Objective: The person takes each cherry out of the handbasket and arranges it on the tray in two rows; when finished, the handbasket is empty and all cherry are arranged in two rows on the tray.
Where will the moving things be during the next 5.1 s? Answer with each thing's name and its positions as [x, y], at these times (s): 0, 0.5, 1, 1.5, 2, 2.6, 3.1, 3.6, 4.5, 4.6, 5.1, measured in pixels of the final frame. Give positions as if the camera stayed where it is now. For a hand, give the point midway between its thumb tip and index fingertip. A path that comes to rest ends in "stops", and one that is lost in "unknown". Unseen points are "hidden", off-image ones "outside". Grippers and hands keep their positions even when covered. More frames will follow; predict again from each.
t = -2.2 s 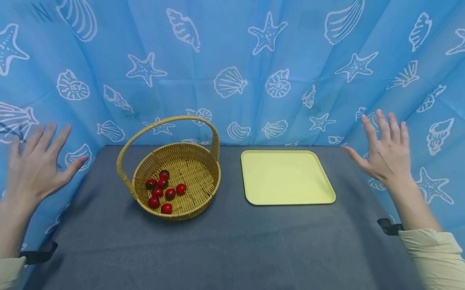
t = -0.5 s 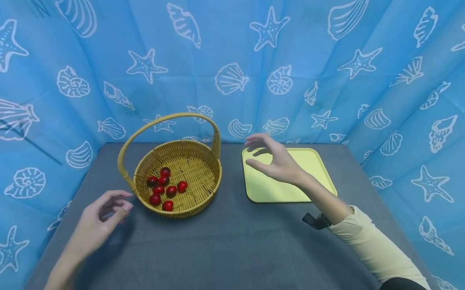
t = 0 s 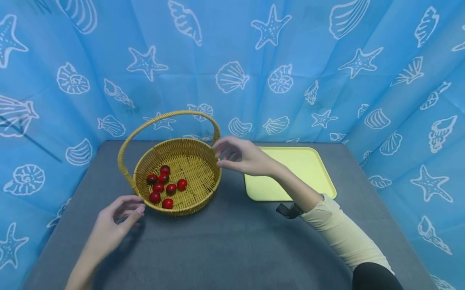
red cherry: [182, 184] [182, 184] [182, 184] [182, 184] [182, 184] [182, 184] [182, 184] [181, 188] [177, 195] stops
right hand: [220, 158] [188, 160] [170, 160] [167, 164] [168, 163] [179, 176] [184, 182] [185, 186] [182, 191] stops

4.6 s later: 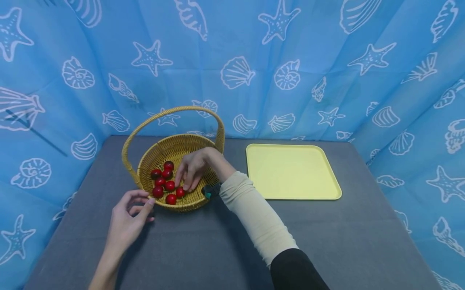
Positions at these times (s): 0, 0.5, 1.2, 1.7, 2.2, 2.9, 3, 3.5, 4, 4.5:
red cherry: [180, 193] [179, 195] [174, 199] [173, 198] [174, 180] [197, 161] [207, 157] [244, 142] [262, 138] [271, 139]
right hand: [185, 187] [185, 190] [179, 196] [175, 198] [177, 180] [202, 161] [211, 158] [249, 145] [265, 141] [272, 139]

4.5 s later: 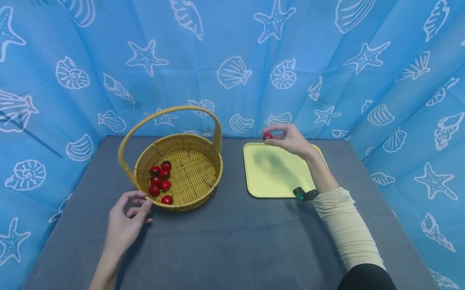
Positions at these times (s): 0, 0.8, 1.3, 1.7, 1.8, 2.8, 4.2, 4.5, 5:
red cherry: [267, 138] [266, 145] [257, 149] [255, 149] [255, 150] [252, 152] hidden hidden [252, 152]
right hand: [268, 138] [268, 146] [260, 150] [259, 151] [260, 151] [259, 152] [230, 150] [209, 154] [177, 153]

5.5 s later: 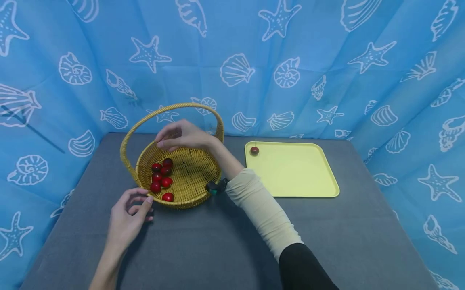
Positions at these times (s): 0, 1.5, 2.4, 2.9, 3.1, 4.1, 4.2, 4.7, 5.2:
red cherry: [168, 163] [168, 167] [167, 154] [177, 152] [183, 152] [261, 132] [265, 133] [276, 140] [275, 146]
right hand: [163, 144] [172, 168] [170, 156] [180, 153] [186, 153] [264, 133] [268, 134] [278, 143] [278, 148]

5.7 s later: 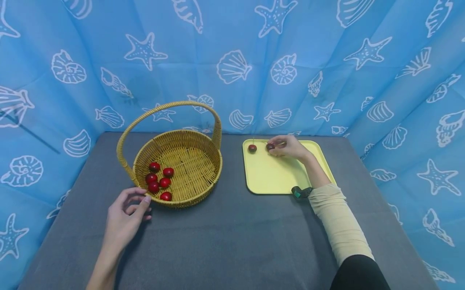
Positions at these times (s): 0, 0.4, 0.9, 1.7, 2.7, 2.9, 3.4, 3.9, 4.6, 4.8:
right hand: [274, 148] [273, 150] [274, 149] [258, 142] [198, 154] [184, 155] [162, 151] [160, 159] [169, 173] [169, 173]

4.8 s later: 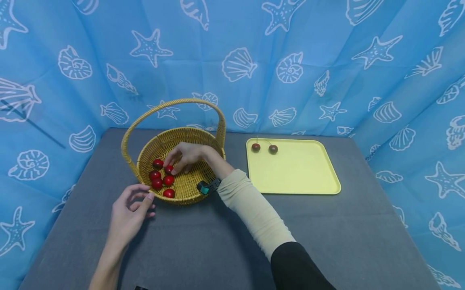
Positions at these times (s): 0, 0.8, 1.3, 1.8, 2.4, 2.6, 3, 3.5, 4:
red cherry: [169, 169] [167, 174] [167, 163] [177, 154] [215, 149] [234, 143] [264, 136] [285, 139] [291, 147]
right hand: [173, 171] [171, 174] [170, 164] [179, 155] [218, 152] [237, 147] [266, 139] [287, 141] [294, 148]

